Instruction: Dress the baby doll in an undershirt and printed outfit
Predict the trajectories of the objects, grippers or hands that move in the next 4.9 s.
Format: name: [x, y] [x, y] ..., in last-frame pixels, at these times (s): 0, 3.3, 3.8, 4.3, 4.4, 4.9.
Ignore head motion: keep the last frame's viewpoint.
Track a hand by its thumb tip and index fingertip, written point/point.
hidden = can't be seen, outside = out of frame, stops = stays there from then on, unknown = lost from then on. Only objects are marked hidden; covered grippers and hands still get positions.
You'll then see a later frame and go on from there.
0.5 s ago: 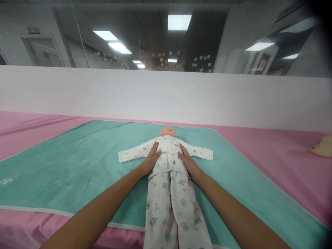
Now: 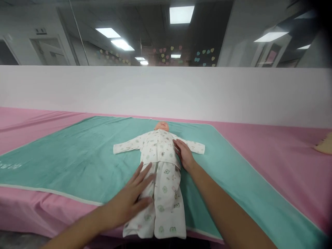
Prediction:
left hand: [150, 198]/[157, 174] [147, 133]/[150, 130] [146, 136]/[149, 133] [145, 138]/[148, 133] [147, 138]/[149, 133] [148, 138]/[151, 133]

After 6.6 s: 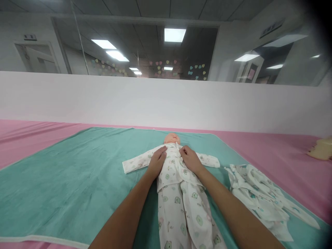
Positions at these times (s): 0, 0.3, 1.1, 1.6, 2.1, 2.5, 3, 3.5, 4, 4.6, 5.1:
left hand: [165, 153]/[168, 148] [167, 153]/[169, 148] [176, 158]/[179, 148] [175, 157]/[179, 148] [174, 156]/[179, 149] [175, 156]/[180, 150] [173, 157]/[179, 157] stops
right hand: [182, 150]/[183, 155] [181, 148]/[182, 153] [180, 150]/[179, 151] [180, 149]/[181, 150] [179, 149]/[180, 150] [183, 151]/[184, 150] [175, 165]/[183, 168] [180, 162]/[184, 167] [183, 159]/[189, 164] [185, 159]/[190, 161] [183, 158]/[187, 159]

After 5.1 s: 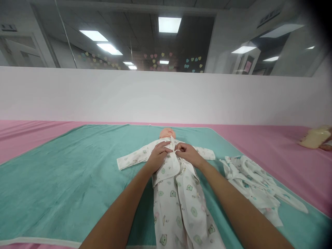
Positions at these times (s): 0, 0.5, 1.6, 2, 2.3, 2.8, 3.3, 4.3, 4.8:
white printed baby top: [172, 160] [171, 160] [172, 160] [173, 160] [173, 160] [174, 159] [172, 159] [146, 157] [141, 159]
left hand: [166, 151]/[173, 153] [168, 151]/[176, 152] [167, 155]/[177, 156] [169, 156]/[177, 156] [169, 157]/[175, 156] [168, 156]/[171, 154] [167, 156]/[169, 154] [131, 154]/[128, 151] [111, 161]/[111, 162]
right hand: [177, 153]/[181, 153] [179, 151]/[182, 153] [178, 150]/[180, 152] [178, 150]/[181, 152] [178, 151]/[181, 152] [179, 149]/[182, 151] [182, 145]/[187, 150] [209, 149]/[209, 151] [209, 150]/[209, 151]

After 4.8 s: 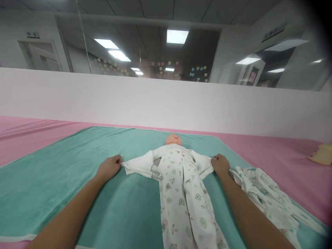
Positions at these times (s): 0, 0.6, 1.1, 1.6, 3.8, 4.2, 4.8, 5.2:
baby doll: [174, 141] [170, 141] [178, 141] [176, 142] [169, 136] [156, 132] [164, 141] [164, 142]
white printed baby top: [148, 164] [146, 169] [147, 169] [146, 171] [200, 162] [194, 166] [204, 168] [209, 166]
left hand: [119, 164]/[119, 165] [134, 164]/[133, 164] [130, 164]/[130, 167] [127, 161]/[130, 164] [191, 152]/[191, 148] [178, 143]/[176, 137] [196, 156]/[195, 158] [172, 156]/[166, 151]
right hand: [216, 159]/[215, 160] [156, 161]/[155, 153] [163, 152]/[161, 150] [158, 154]/[157, 150] [226, 154]/[225, 153] [227, 156]/[228, 156] [226, 154]/[225, 154] [190, 172]/[186, 158]

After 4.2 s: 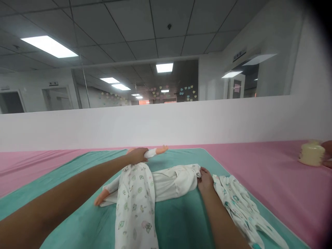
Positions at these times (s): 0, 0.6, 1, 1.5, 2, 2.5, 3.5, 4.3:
baby doll: [135, 152] [144, 160] stops
white printed baby top: [174, 182] [180, 183] [182, 181] stops
white printed baby pants: [136, 209] [136, 209] [136, 209] [141, 215] [140, 214] [139, 219] [136, 230] [134, 227]
left hand: [148, 161]/[149, 155] [166, 171]/[166, 174] [140, 173]/[138, 169] [135, 186]/[135, 171] [125, 205]/[134, 172] [128, 203]/[134, 175] [129, 188]/[123, 190] [129, 183]/[130, 186]
right hand: [199, 169]/[201, 168] [195, 166]/[195, 166] [154, 187]/[156, 175] [151, 196]/[156, 170] [150, 195]/[157, 170] [150, 195]/[156, 173] [152, 191]/[162, 189] [149, 188]/[148, 182]

